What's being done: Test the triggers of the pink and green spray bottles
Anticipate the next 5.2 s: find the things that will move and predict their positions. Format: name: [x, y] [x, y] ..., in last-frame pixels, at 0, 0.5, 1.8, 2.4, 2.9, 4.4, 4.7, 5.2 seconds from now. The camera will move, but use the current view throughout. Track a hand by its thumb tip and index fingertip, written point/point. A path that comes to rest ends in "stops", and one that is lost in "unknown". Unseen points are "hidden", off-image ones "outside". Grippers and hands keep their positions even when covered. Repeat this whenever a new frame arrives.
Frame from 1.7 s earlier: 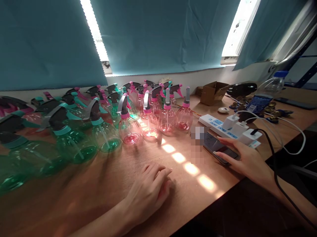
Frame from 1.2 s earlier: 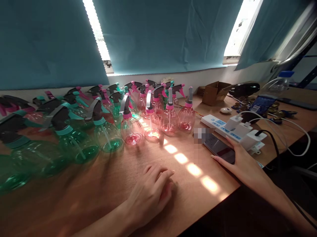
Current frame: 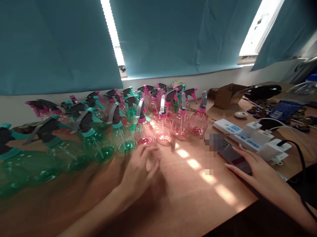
pink spray bottle: [144, 128] [142, 127] [135, 174] [124, 169] stops
left hand: [157, 157]/[160, 151] [147, 129]/[139, 117] [141, 160]/[130, 139] [129, 155]/[132, 138] [128, 156]/[132, 148] [131, 153]/[133, 141] [130, 155]/[134, 141] [129, 155]/[133, 140]
right hand: [229, 165]/[233, 148] [181, 152]/[175, 142] [128, 218]/[134, 165] [151, 171]/[147, 159] [150, 179]/[149, 157] unknown

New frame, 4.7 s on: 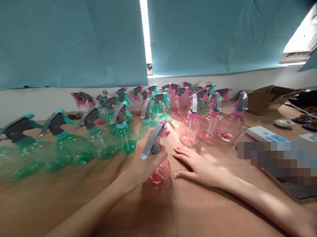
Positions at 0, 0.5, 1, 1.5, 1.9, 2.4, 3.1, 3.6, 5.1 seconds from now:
left hand: [163, 149]/[168, 136] [162, 149]/[167, 135] [164, 150]/[168, 135] [161, 152]/[162, 146] [161, 147]/[163, 138] [167, 147]/[166, 127] [166, 148]/[166, 126] [164, 148]/[168, 130] [164, 147]/[166, 132]

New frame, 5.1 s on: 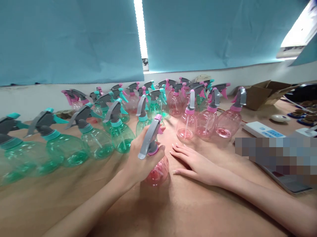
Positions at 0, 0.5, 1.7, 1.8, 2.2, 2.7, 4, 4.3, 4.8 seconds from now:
left hand: [161, 145]/[163, 130] [161, 146]/[164, 133] [161, 149]/[161, 140] [161, 149]/[161, 141] [162, 148]/[166, 133] [164, 146]/[165, 129] [161, 145]/[164, 134] [161, 146]/[163, 140] [163, 145]/[164, 131]

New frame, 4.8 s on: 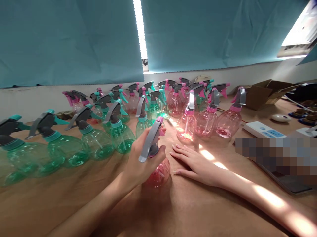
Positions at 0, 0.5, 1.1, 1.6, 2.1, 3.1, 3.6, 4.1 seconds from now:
pink spray bottle: [157, 158] [160, 155] [171, 137] [169, 128] [167, 124] [166, 121] [165, 122] [169, 120]
pink spray bottle: [187, 121] [187, 121] [187, 121] [187, 121] [187, 121] hidden hidden [197, 138]
left hand: [162, 145]/[164, 132] [166, 142]/[166, 132] [182, 119]/[178, 112] [161, 149]/[159, 135] [159, 169]/[162, 162] [181, 135]/[178, 125] [183, 139]/[178, 127] [193, 141]/[187, 130]
right hand: [176, 175]/[171, 153] [178, 176]/[170, 149] [167, 150]/[171, 127] [165, 136]/[170, 118] [163, 131]/[168, 117] unknown

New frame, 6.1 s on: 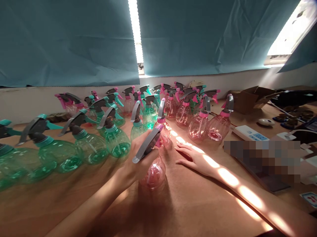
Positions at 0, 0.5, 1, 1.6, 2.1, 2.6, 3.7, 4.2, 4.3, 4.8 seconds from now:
left hand: [156, 149]/[158, 149] [156, 150]/[162, 141] unknown

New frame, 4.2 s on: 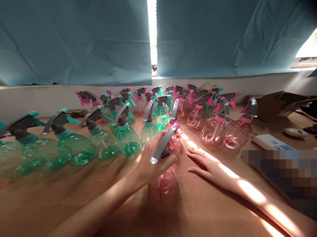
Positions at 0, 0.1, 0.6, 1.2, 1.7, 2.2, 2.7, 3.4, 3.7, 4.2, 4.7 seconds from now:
left hand: [173, 152]/[176, 142] [174, 152]/[177, 141] [177, 154]/[176, 144] [170, 155]/[172, 150] [175, 153]/[172, 149] [174, 151]/[170, 148] [173, 152]/[170, 149] [173, 152]/[170, 149] [173, 152]/[171, 148] [172, 153]/[172, 150] [176, 151]/[176, 143]

